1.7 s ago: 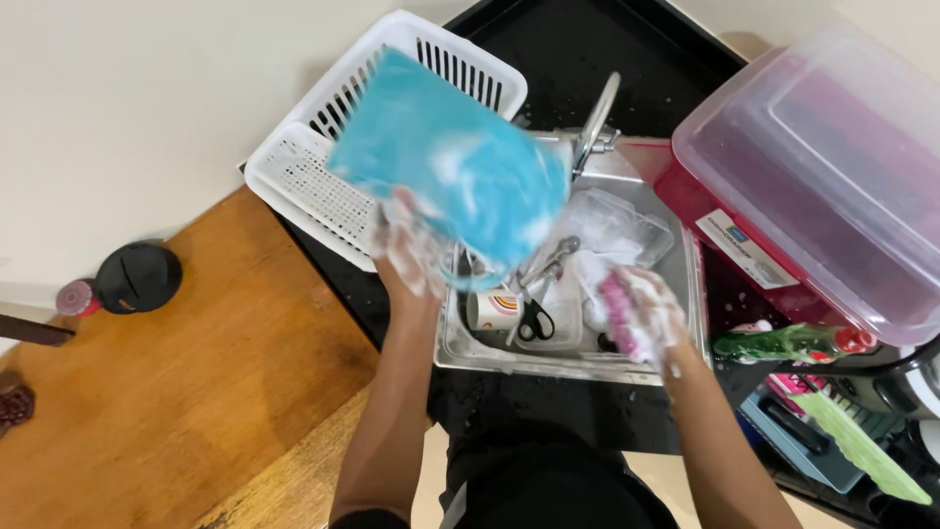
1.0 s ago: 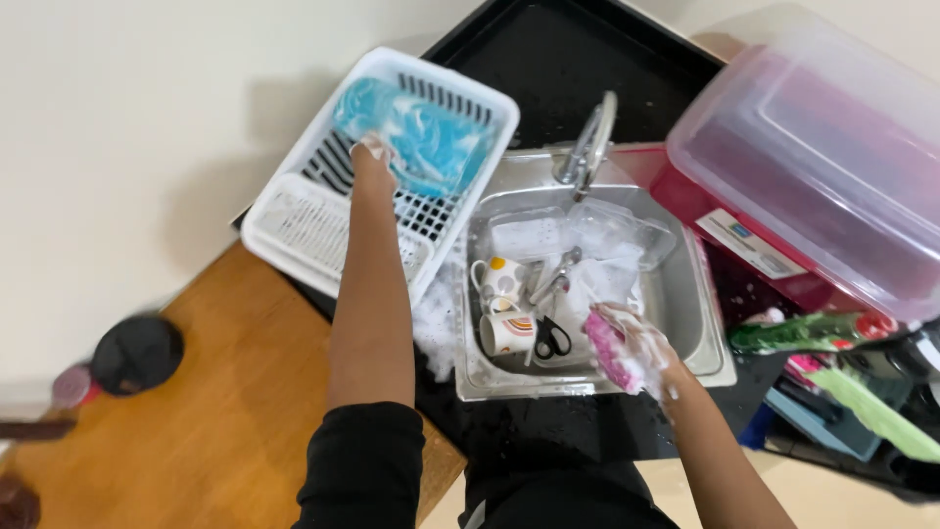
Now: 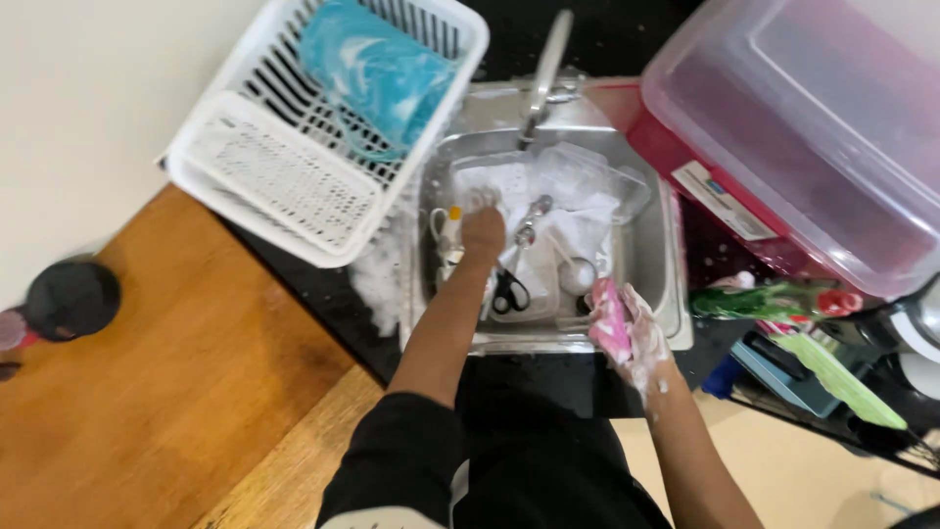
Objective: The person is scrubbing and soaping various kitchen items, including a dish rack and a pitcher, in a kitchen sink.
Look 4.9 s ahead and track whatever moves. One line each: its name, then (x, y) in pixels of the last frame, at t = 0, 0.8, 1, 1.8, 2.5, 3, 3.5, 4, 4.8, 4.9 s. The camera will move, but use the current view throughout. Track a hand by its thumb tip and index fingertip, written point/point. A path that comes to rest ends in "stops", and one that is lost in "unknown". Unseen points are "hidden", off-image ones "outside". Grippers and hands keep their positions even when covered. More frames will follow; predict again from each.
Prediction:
pink sponge: (609, 319) (614, 294) (571, 268) (608, 253) (577, 216) (571, 131) (579, 123) (579, 202) (547, 247) (577, 211)
clear plastic container: (492, 188) (523, 183) (553, 236) (561, 216) (541, 235) (517, 206) (537, 196) (529, 211) (522, 214) (516, 214)
left hand: (486, 219)/(485, 222) (517, 182)/(519, 184) (547, 218)/(556, 214) (535, 195)/(547, 221) (523, 229)/(528, 218) (508, 171)/(506, 171) (511, 156)/(510, 175) (556, 185)/(525, 191) (516, 183)/(520, 171) (505, 176)/(506, 174)
right hand: (619, 290)/(600, 286) (617, 279)/(611, 264) (570, 275)/(581, 243) (591, 247)/(601, 242) (574, 225)/(571, 208) (564, 105)/(561, 99) (560, 146)/(559, 141) (561, 184)/(564, 172) (545, 249)/(547, 227) (559, 224)/(563, 200)

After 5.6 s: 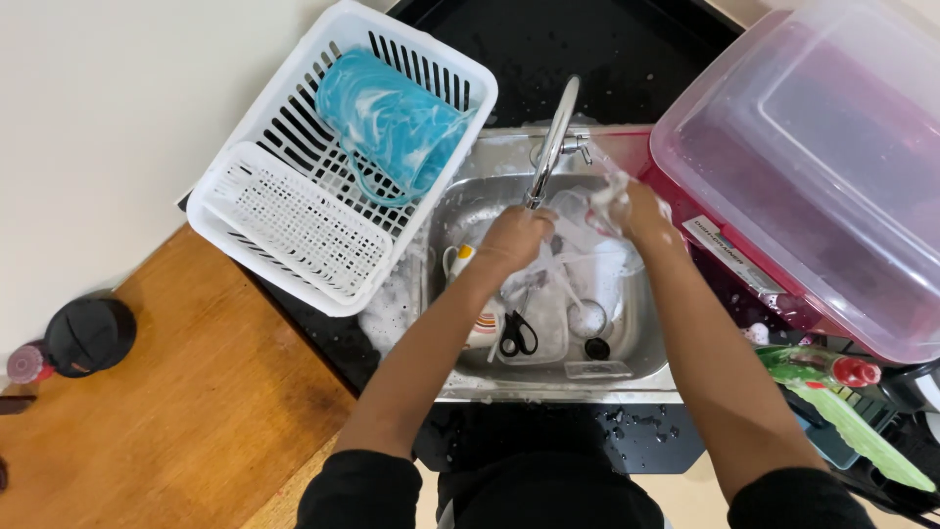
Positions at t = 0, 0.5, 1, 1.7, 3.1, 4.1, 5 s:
pink sponge: (607, 210) (593, 175) (611, 144) (630, 279) (605, 273) (589, 323) (614, 319)
clear plastic container: (549, 247) (550, 250) (544, 256) (572, 282) (620, 296) (605, 306) (564, 298)
left hand: (534, 235)/(542, 239) (539, 243)/(549, 238) (525, 249)/(547, 237) (545, 273)/(543, 254) (598, 353)/(598, 312) (583, 319)/(587, 295) (530, 273)/(539, 286)
right hand: (593, 209)/(609, 189) (586, 170)/(587, 174) (585, 163)/(594, 161) (676, 271)/(653, 266) (591, 306)/(593, 275) (623, 288)/(595, 277) (609, 305)/(607, 279)

